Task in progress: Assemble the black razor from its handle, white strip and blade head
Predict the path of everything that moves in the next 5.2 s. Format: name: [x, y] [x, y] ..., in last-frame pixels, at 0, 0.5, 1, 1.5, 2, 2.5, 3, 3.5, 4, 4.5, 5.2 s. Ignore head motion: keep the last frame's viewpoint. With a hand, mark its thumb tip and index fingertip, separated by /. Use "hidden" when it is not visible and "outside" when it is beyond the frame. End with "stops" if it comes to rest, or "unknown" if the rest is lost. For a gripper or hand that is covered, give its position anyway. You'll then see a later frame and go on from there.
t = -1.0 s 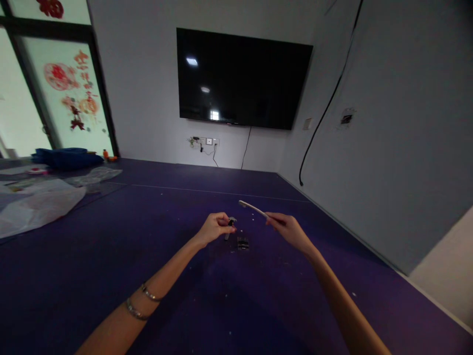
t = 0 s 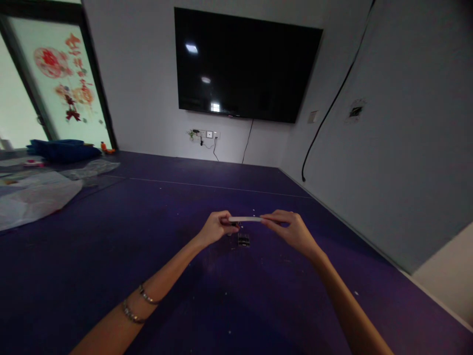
white toothbrush-like strip: [251, 219] [255, 216] [253, 218] [258, 215] [255, 218] [256, 215] [255, 218] [254, 217] [259, 218] stops

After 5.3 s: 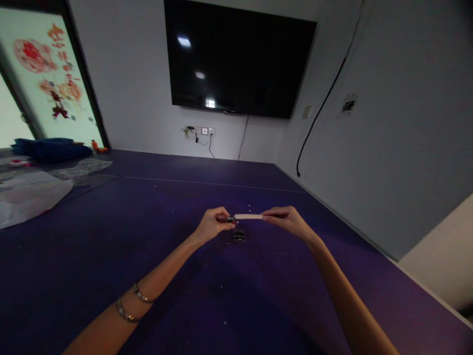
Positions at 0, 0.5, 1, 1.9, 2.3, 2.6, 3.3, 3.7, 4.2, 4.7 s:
white toothbrush-like strip: [256, 217] [255, 217] [256, 216] [249, 221] [250, 218] [261, 197] [251, 221] [248, 228] [246, 233] [245, 238]
left hand: [236, 227]/[231, 222] [237, 230]/[231, 224] [238, 229]/[231, 224] [239, 232]/[233, 226] [239, 232]/[232, 226] [239, 224]/[232, 220] [225, 212]/[231, 217] [227, 217]/[228, 219] stops
right hand: [265, 218]/[260, 217] [265, 219]/[260, 217] [265, 218]/[260, 216] [263, 221]/[258, 220] [264, 220]/[259, 218] [270, 207]/[266, 204] [256, 233]/[253, 226] [251, 240]/[249, 232] [249, 245]/[246, 237] [248, 250]/[245, 241]

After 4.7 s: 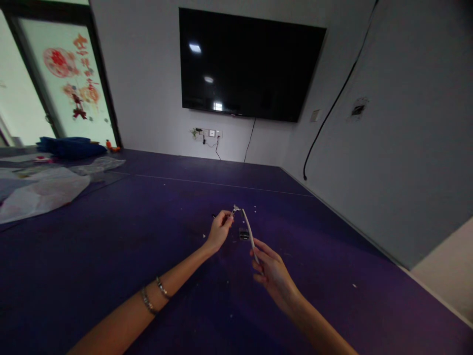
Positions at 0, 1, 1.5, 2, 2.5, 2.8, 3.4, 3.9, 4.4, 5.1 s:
white toothbrush-like strip: [251, 236] [252, 233] [254, 233] [251, 235] [250, 237] [252, 234] [250, 236] [253, 229] [263, 200] [258, 212]
right hand: [254, 247]/[251, 239] [253, 248]/[251, 238] [255, 251]/[253, 239] [254, 251]/[251, 241] [252, 252]/[250, 241] [252, 250]/[251, 240] [250, 251]/[249, 240] [254, 243]/[252, 233] [268, 208]/[263, 214] [268, 212]/[271, 223]

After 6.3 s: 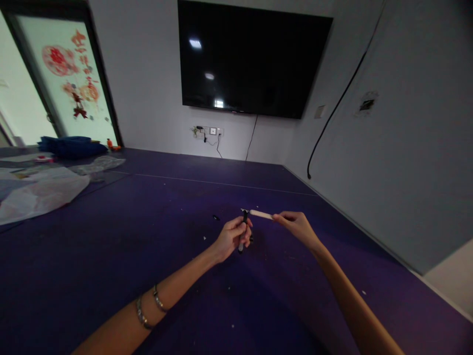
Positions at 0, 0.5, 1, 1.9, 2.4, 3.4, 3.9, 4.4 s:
black and gray razor handle: [243, 231] [242, 233] [243, 234] [237, 216] [236, 214] [237, 218] [232, 224] [233, 222]
white toothbrush-like strip: [266, 216] [266, 214] [263, 214] [256, 222] [246, 231] [244, 230] [237, 234] [239, 232]
left hand: [248, 224]/[251, 226] [246, 225]/[250, 226] [247, 226]/[250, 227] [242, 219]/[242, 220] [242, 220]/[241, 223] stops
right hand: [273, 215]/[274, 224] [272, 214]/[273, 225] [271, 214]/[274, 224] [258, 233]/[254, 240] [248, 246]/[241, 253] [240, 243]/[240, 252] [234, 245]/[232, 253] [236, 244]/[236, 253]

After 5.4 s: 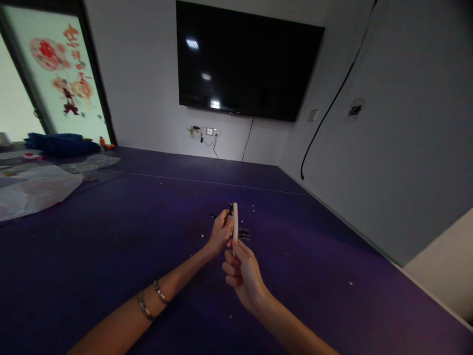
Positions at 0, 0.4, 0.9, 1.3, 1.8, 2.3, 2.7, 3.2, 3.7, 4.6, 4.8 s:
black and gray razor handle: [228, 214] [229, 212] [230, 216] [232, 221] [232, 220] [234, 220] [229, 228] [231, 230] stops
white toothbrush-like strip: [236, 228] [273, 189] [256, 216] [253, 219] [254, 223] [257, 229] [257, 212] [245, 212] [244, 214] [251, 214] [251, 215]
left hand: [235, 217]/[234, 220] [234, 215]/[233, 216] [235, 218]/[238, 220] [239, 223]/[243, 222] [239, 222]/[241, 223] [239, 224]/[238, 224] [239, 221]/[236, 223] [238, 224]/[238, 228] stops
right hand: [233, 239]/[231, 247] [271, 205]/[265, 208] [265, 218]/[265, 227] [262, 223]/[258, 226] [262, 224]/[267, 236] [266, 229]/[270, 240] [265, 215]/[263, 221] [252, 213]/[249, 216] [252, 215]/[250, 219] [257, 216]/[255, 221] [258, 218]/[255, 222]

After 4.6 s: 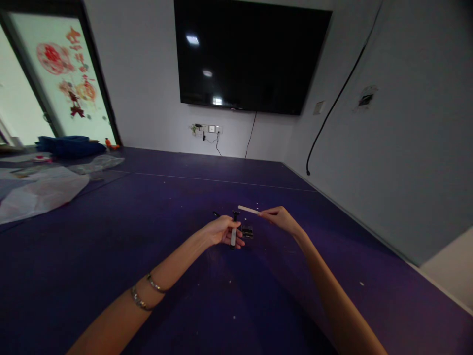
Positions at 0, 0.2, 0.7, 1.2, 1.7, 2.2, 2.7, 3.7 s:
black and gray razor handle: [234, 231] [234, 231] [231, 215] [226, 208] [228, 212] [229, 215] stops
white toothbrush-like strip: [254, 212] [254, 213] [270, 195] [254, 232] [240, 252] [238, 253] stops
left hand: [240, 225]/[240, 226] [241, 224]/[240, 225] [240, 208]/[237, 210] [235, 203]/[233, 203] [237, 207]/[235, 207] [238, 210]/[236, 211] stops
right hand: [261, 214]/[259, 219] [261, 216]/[259, 220] [271, 202]/[266, 199] [252, 226]/[255, 236] [239, 243]/[242, 247] [238, 243]/[241, 246] [239, 235]/[244, 238] [250, 231]/[247, 231]

